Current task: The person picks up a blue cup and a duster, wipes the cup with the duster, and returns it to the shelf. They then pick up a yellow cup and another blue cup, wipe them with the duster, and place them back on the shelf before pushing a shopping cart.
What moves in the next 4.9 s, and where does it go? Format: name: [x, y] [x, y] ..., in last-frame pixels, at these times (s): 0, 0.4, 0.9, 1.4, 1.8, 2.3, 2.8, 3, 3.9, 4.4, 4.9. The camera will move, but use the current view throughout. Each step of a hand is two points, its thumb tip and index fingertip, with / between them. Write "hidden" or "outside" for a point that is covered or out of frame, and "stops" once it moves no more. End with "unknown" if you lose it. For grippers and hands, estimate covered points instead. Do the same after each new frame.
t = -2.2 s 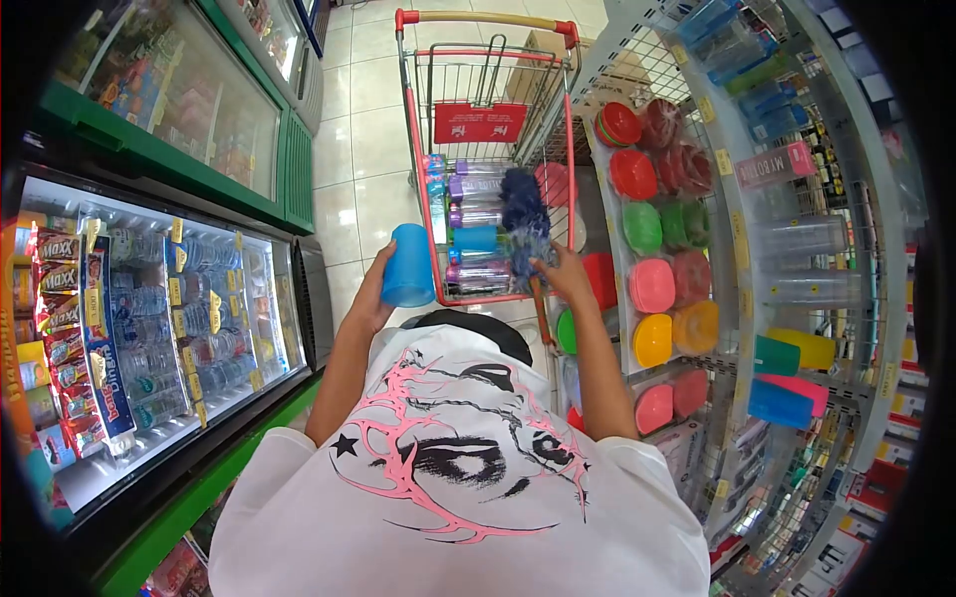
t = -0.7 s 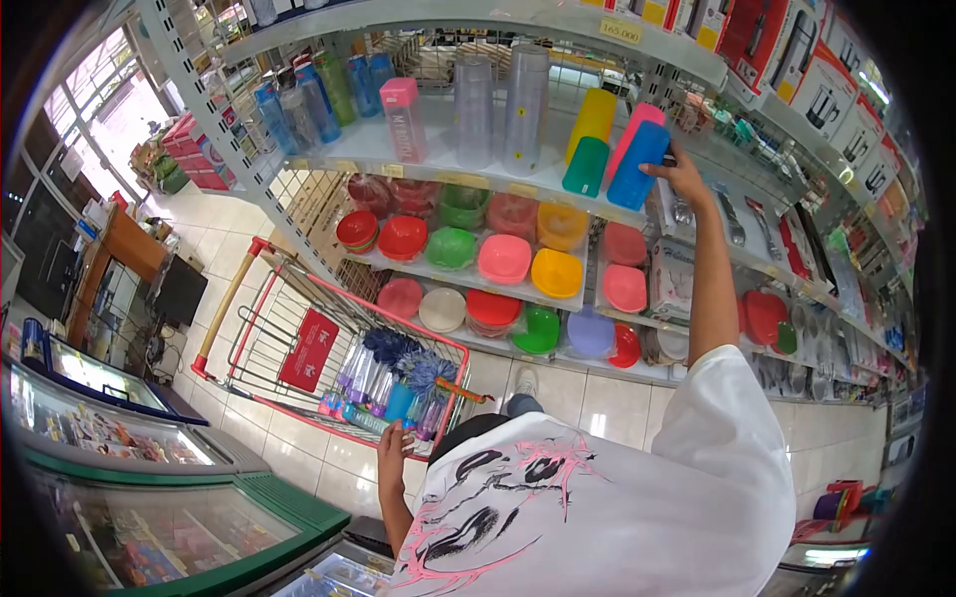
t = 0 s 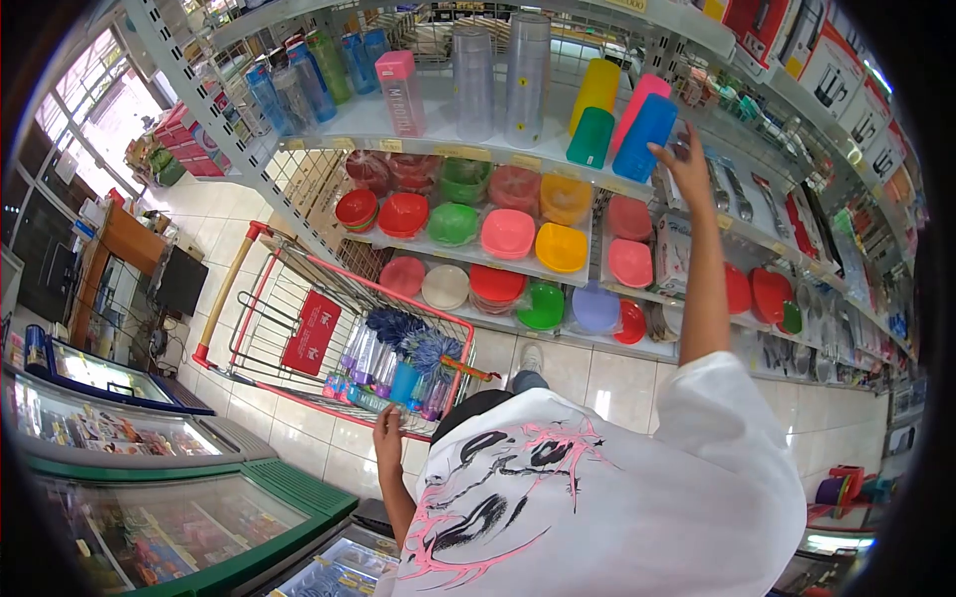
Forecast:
red-trimmed wire shopping cart: [347, 340] [347, 340] [357, 348] [370, 357] [376, 360] [385, 363] [384, 365] [365, 356] [356, 349] stops
left hand: [392, 411]/[393, 406] [365, 411]/[347, 434] [382, 422]/[375, 431] [383, 426]/[383, 427] [382, 425]/[388, 428] [380, 424]/[387, 427] [384, 435]/[392, 440] [383, 430]/[393, 439] [379, 424]/[384, 434] stops
right hand: [658, 145]/[681, 130] [490, 371]/[482, 336] [432, 343]/[433, 309] [434, 320]/[449, 319] stops

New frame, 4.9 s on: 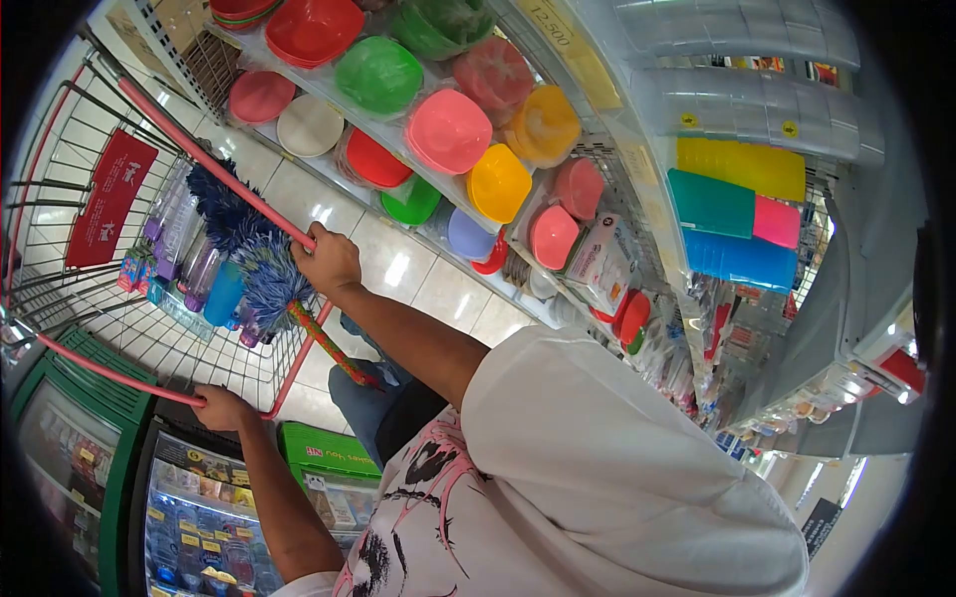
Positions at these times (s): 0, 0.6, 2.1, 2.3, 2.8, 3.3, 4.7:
red-trimmed wire shopping cart: [164, 246] [162, 248] [157, 262] [157, 263] [156, 261] [159, 256] [139, 247]

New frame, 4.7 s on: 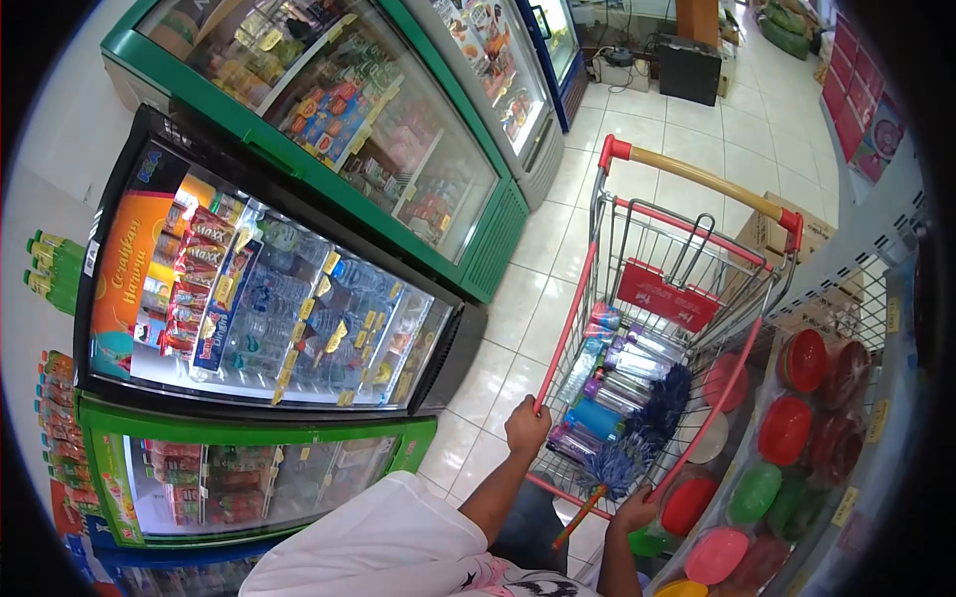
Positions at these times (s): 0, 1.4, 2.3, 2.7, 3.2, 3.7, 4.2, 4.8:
blue plastic cup: [596, 419] [596, 419] [596, 419] [596, 419] [600, 419] [607, 420] [571, 453] outside
blue feather duster: [642, 436] [642, 436] [642, 436] [642, 436] [646, 430] [668, 495] [660, 549] outside
left hand: [541, 406]/[534, 409] [541, 406]/[534, 409] [542, 405]/[538, 411] [545, 408]/[530, 382] [583, 434]/[613, 412] [586, 429]/[599, 404] [545, 458]/[562, 439] outside
right hand: [651, 486]/[653, 490] [652, 485]/[652, 490] [654, 483]/[649, 492] [652, 484]/[649, 492] [600, 474]/[632, 460] [557, 575]/[604, 571] outside outside

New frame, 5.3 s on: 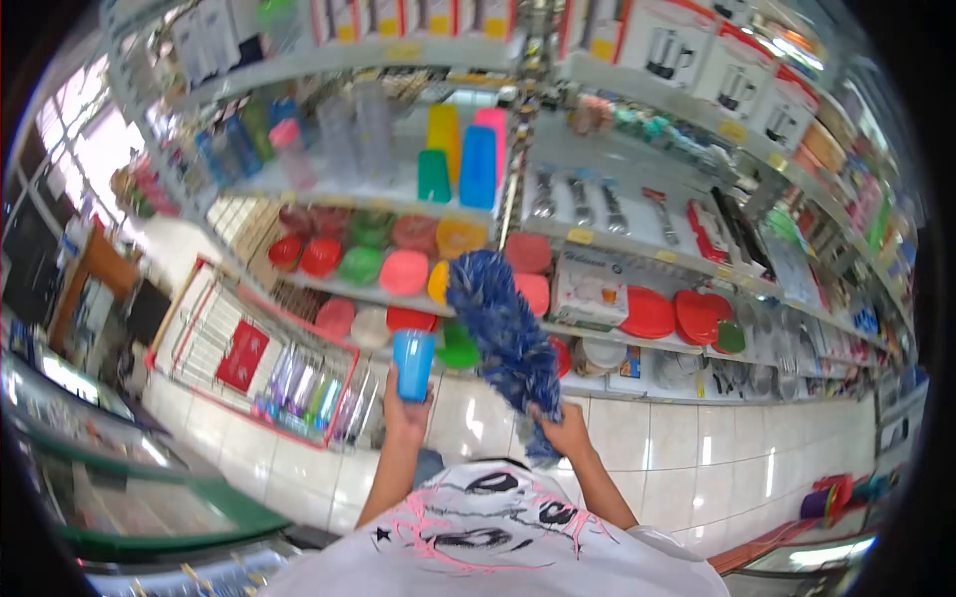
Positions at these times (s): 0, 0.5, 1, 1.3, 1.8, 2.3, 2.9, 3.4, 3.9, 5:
blue plastic cup: [414, 364] [415, 378] [432, 373] [383, 375] [371, 396] [366, 407] [361, 420] [368, 412] stops
blue feather duster: [508, 343] [548, 348] [440, 488] [472, 380] [483, 406] [422, 428] [422, 412] [458, 398] [445, 409] [455, 394]
left hand: [392, 366]/[408, 364] [397, 383]/[420, 386] [407, 372]/[435, 373] [354, 370]/[382, 377] [341, 387]/[358, 377] [351, 391]/[368, 377] [337, 394]/[368, 401] stops
right hand: [536, 421]/[537, 407] [548, 429]/[558, 419] [453, 469]/[446, 463] [493, 402]/[500, 385] [465, 448]/[487, 429] [444, 463]/[461, 466] [437, 458]/[447, 453] [448, 448]/[459, 451] [446, 466]/[457, 454] [443, 446]/[456, 431]

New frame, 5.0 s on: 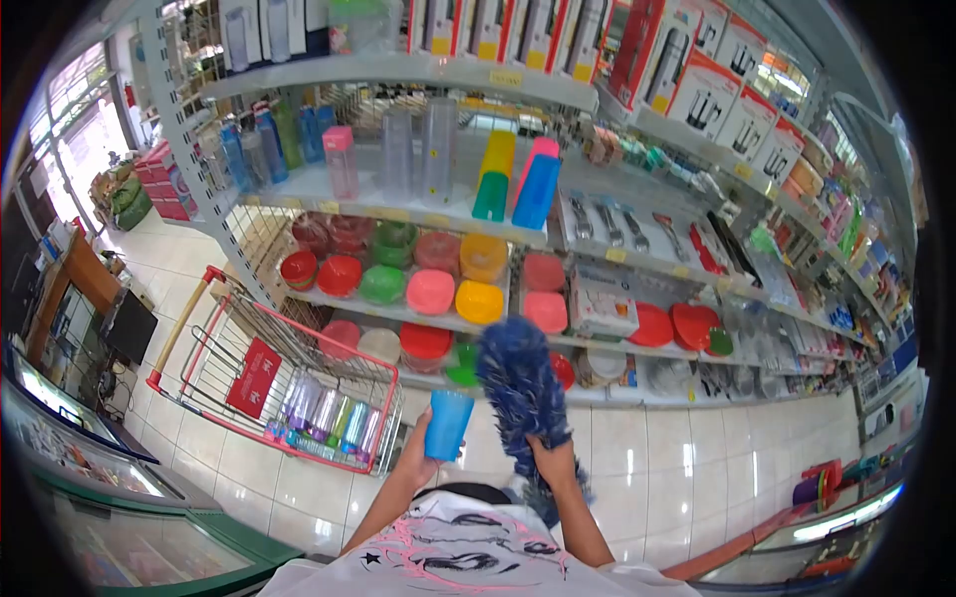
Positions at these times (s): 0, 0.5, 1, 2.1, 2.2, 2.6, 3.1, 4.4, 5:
blue plastic cup: [447, 425] [446, 420] hidden [437, 426] [436, 424] [434, 412] [444, 412] [435, 392] [449, 389]
blue feather duster: [524, 400] [534, 401] [487, 438] [499, 425] [484, 441] [550, 403] [530, 444] [496, 471] [505, 462]
left hand: [426, 410]/[451, 415] [430, 408]/[456, 412] [424, 409]/[454, 409] [419, 409]/[447, 411] [445, 429]/[457, 415] [410, 398]/[416, 388] [442, 393]/[438, 388] [427, 370]/[427, 345] [445, 369]/[438, 346]
right hand: [526, 447]/[534, 432] [528, 450]/[537, 435] [523, 475]/[534, 458] [519, 465]/[529, 457] [520, 477]/[534, 460] [574, 442]/[579, 425] [558, 474]/[565, 459] [503, 459]/[500, 453] [503, 450]/[501, 435]

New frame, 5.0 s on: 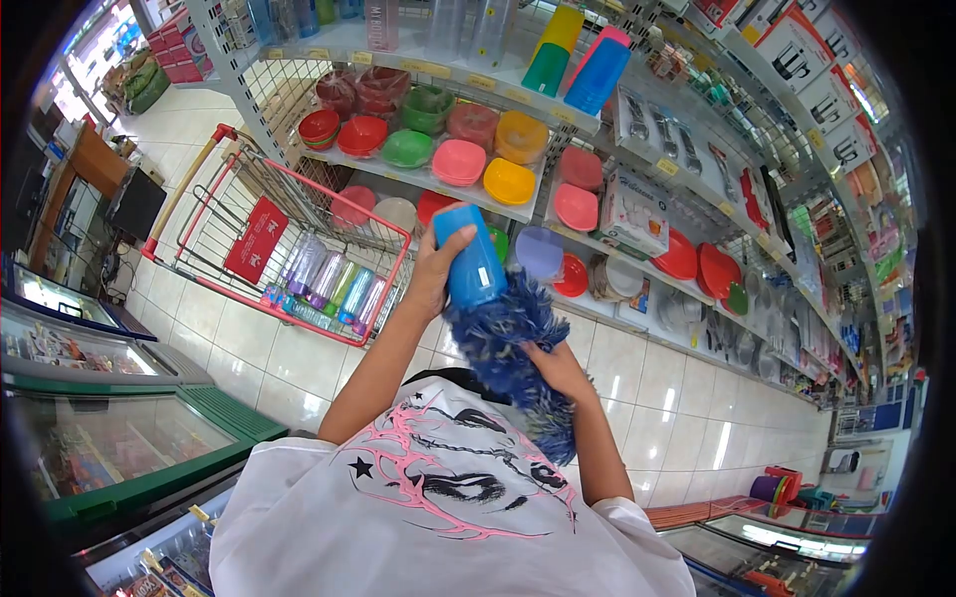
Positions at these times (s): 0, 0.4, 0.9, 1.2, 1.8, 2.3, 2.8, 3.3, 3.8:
blue plastic cup: [471, 257] [481, 259] [481, 262] [476, 267] [479, 266] [487, 272] [488, 256] [518, 249] [597, 203]
blue feather duster: [515, 355] [516, 355] [517, 352] [512, 359] [533, 338] [517, 360] [534, 335] [545, 341] [622, 282]
left hand: [472, 231]/[466, 206] [489, 242]/[487, 220] [488, 246]/[481, 215] [480, 248]/[482, 225] [486, 247]/[476, 237] [487, 257]/[492, 235] [501, 247]/[481, 233] [516, 250]/[512, 239] [605, 208]/[579, 190]
right hand: [517, 341]/[516, 323] [520, 332]/[514, 324] [514, 330]/[515, 313] [513, 334]/[510, 327] [521, 347]/[536, 335] [521, 345]/[520, 330] [519, 339]/[537, 325] [550, 331]/[544, 311] [621, 283]/[619, 273]

